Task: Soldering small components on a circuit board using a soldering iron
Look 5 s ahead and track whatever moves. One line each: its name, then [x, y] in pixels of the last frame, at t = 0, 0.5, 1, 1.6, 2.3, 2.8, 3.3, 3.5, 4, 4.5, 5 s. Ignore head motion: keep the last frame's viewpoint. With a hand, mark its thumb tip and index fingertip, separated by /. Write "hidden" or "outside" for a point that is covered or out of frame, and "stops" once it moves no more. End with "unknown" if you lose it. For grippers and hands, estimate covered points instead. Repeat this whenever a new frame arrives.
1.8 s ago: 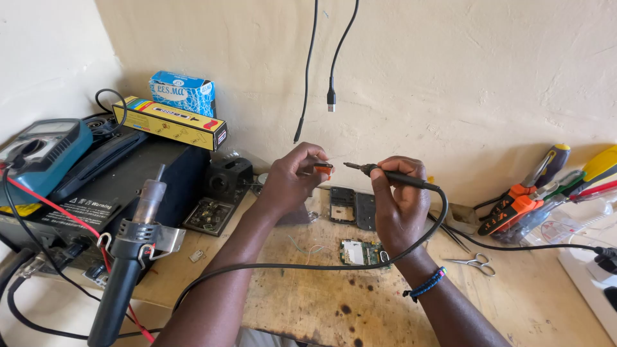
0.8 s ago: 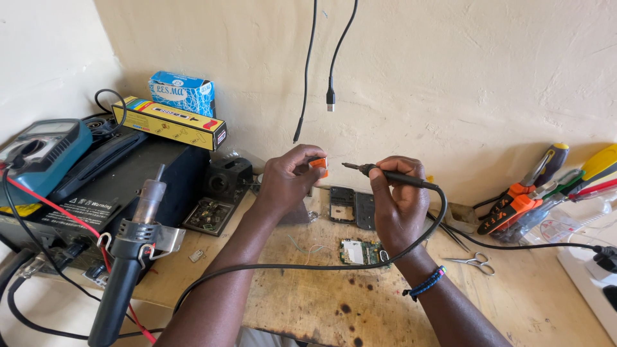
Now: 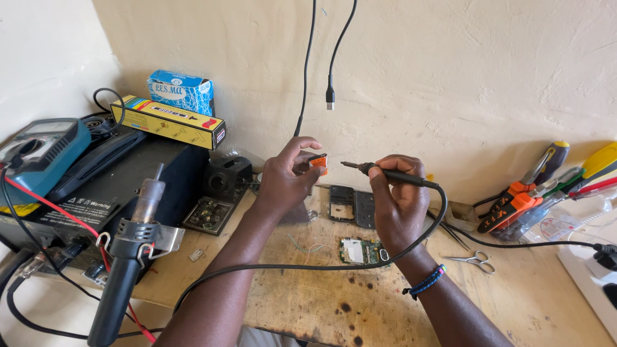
black soldering iron: [385, 173] [384, 175] [380, 178] [380, 179] [377, 180] [377, 180] [380, 180] [381, 183] [370, 188] [366, 191] [365, 191]
left hand: [319, 169]/[318, 148] [320, 171]/[324, 160] [321, 174]/[325, 164] [321, 174]/[326, 163] [321, 175]/[325, 164] [320, 174]/[325, 164] [319, 174]/[324, 163] [316, 170]/[324, 158] [318, 168]/[326, 153] stops
right hand: [376, 167]/[385, 167] [379, 170]/[389, 169] [371, 173]/[381, 171] [374, 172]/[382, 171] [369, 174]/[377, 174] [368, 175]/[375, 175] [372, 174]/[380, 174] [366, 179]/[372, 177] [357, 191]/[359, 188] [354, 192]/[354, 191] [352, 191]/[353, 190]

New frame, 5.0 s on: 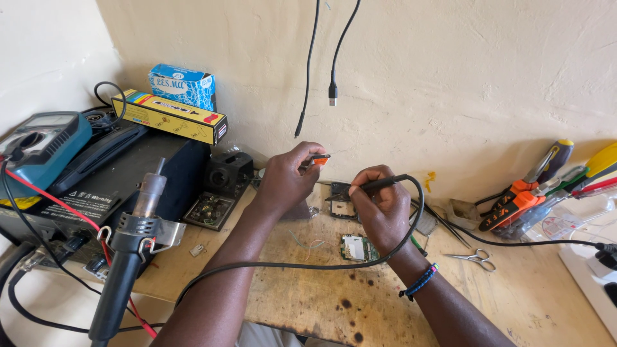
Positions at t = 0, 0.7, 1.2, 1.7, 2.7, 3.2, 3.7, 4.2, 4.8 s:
black soldering iron: [366, 188] [372, 183] [372, 183] [371, 182] [372, 183] [372, 183] [347, 197] [350, 194] [368, 183]
orange phone battery: [319, 160] [316, 179] [315, 181] [313, 186] [313, 186] [313, 186] [305, 190] [304, 191] [298, 194]
dark brown sandpaper piece: [295, 211] [295, 211] [295, 211] [295, 211] [295, 211] [295, 211] [295, 211] [286, 216] [282, 215]
left hand: [319, 166]/[324, 149] [317, 184]/[323, 172] [315, 187]/[322, 174] [312, 191]/[319, 180] [313, 192]/[319, 180] [313, 191]/[318, 180] [305, 193]/[310, 184] stops
right hand: [354, 188]/[355, 187] [363, 182]/[365, 182] [363, 183]/[364, 181] [362, 182]/[364, 181] [363, 182]/[364, 181] [364, 181]/[366, 181] [332, 204]/[331, 202] [337, 195]/[335, 196] [358, 180]/[357, 179]

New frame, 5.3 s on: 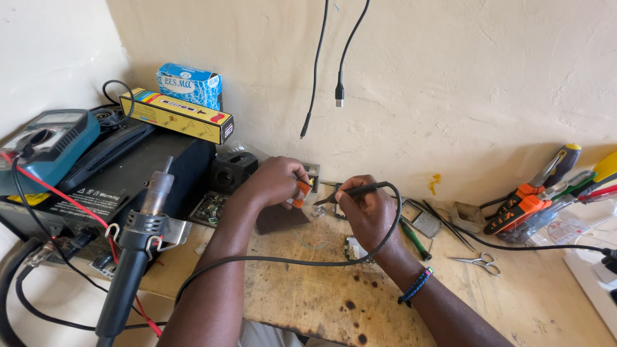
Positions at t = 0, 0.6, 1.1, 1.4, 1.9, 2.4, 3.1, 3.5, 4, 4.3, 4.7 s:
black soldering iron: [349, 193] [347, 194] [375, 183] [379, 182] [375, 184] stops
orange phone battery: [301, 193] [301, 192] [308, 187] [315, 186] stops
right hand: [341, 194]/[342, 191] [339, 195]/[340, 192] [368, 179]/[369, 176] [370, 179]/[374, 178] [366, 180]/[371, 178] [365, 181]/[369, 179] stops

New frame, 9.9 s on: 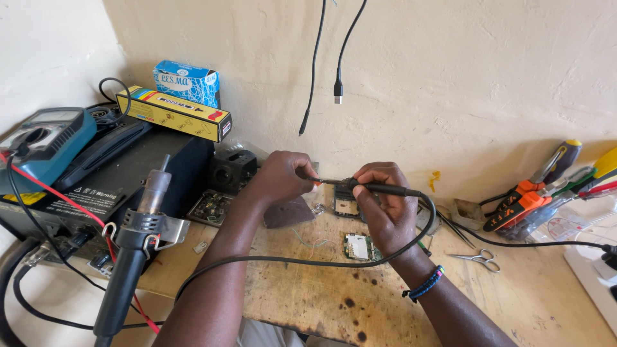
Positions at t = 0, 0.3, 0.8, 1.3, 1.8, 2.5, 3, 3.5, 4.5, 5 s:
black soldering iron: [368, 186] [370, 186] [372, 186] [370, 188] [369, 188] [369, 188] [375, 186] [379, 180] [418, 159] [224, 174]
orange phone battery: [315, 182] [315, 182] [315, 182] [315, 183] [315, 183] [315, 182] [315, 181] [316, 179] [320, 158] [336, 172]
left hand: [313, 187]/[317, 180] [312, 186]/[317, 178] [312, 186]/[317, 179] [310, 186]/[318, 179] [311, 186]/[318, 179] [311, 187]/[317, 179] [311, 184]/[317, 178] [316, 183]/[320, 176] [321, 160]/[326, 146] [339, 178]/[340, 165]
right hand: [358, 185]/[362, 181] [359, 184]/[363, 180] [361, 184]/[365, 183] [360, 186]/[361, 184] [358, 189]/[359, 186] [359, 188]/[360, 186] [364, 185]/[366, 184] [370, 178]/[374, 176] [399, 147]/[407, 146] [211, 177]/[216, 167]

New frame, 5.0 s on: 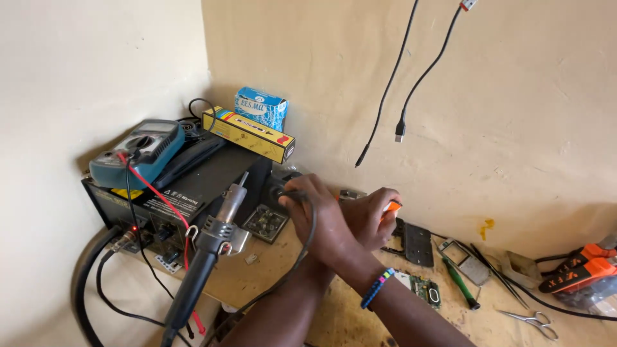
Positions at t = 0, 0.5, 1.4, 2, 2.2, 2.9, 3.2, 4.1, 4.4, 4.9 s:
black soldering iron: [287, 194] [268, 210] stops
orange phone battery: [392, 206] [397, 208] [404, 211] [400, 211] [403, 212] [405, 215] [404, 217] stops
left hand: [394, 212]/[397, 200] [402, 212]/[399, 203] [406, 216]/[412, 206] [402, 213]/[409, 198] [402, 213]/[410, 208] [405, 220]/[408, 207] [405, 222]/[407, 205] [402, 220]/[408, 204] [405, 220]/[409, 206] [406, 224]/[409, 215]
right hand: [282, 196]/[287, 187] [387, 201]/[394, 192] [418, 214]/[414, 211] [412, 215]/[414, 210] [411, 216]/[411, 211] [415, 219]/[412, 212] [419, 216]/[412, 212] [422, 215]/[411, 215] [411, 221]/[413, 209] [412, 220]/[411, 222]

